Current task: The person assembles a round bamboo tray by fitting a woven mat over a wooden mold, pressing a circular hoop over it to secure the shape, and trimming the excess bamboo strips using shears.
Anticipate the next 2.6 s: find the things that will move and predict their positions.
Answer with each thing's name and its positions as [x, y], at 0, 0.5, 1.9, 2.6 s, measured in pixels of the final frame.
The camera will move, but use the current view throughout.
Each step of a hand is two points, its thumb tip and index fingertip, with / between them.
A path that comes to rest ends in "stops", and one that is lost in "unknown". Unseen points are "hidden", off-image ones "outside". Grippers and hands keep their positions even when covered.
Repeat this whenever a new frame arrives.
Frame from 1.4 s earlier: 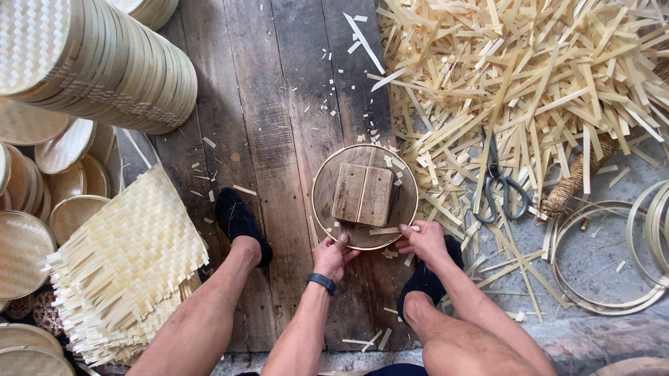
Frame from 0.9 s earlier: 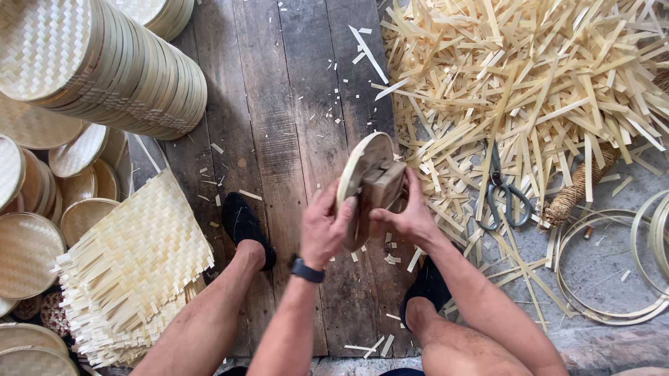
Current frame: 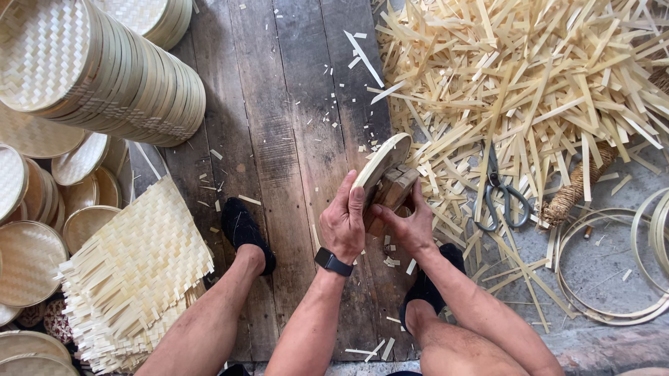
round woven bamboo tray: [376, 167] [315, 186] [356, 180] [48, 47]
round wooden mold with block handle: [391, 192] [412, 213] hidden [369, 208]
left hand: [355, 190]/[349, 171] [261, 182]/[271, 175] [383, 233]/[386, 214] [92, 103]/[103, 83]
right hand: [373, 209]/[401, 175] [443, 222]/[416, 210] [407, 237]/[407, 233] [411, 246]/[413, 241]

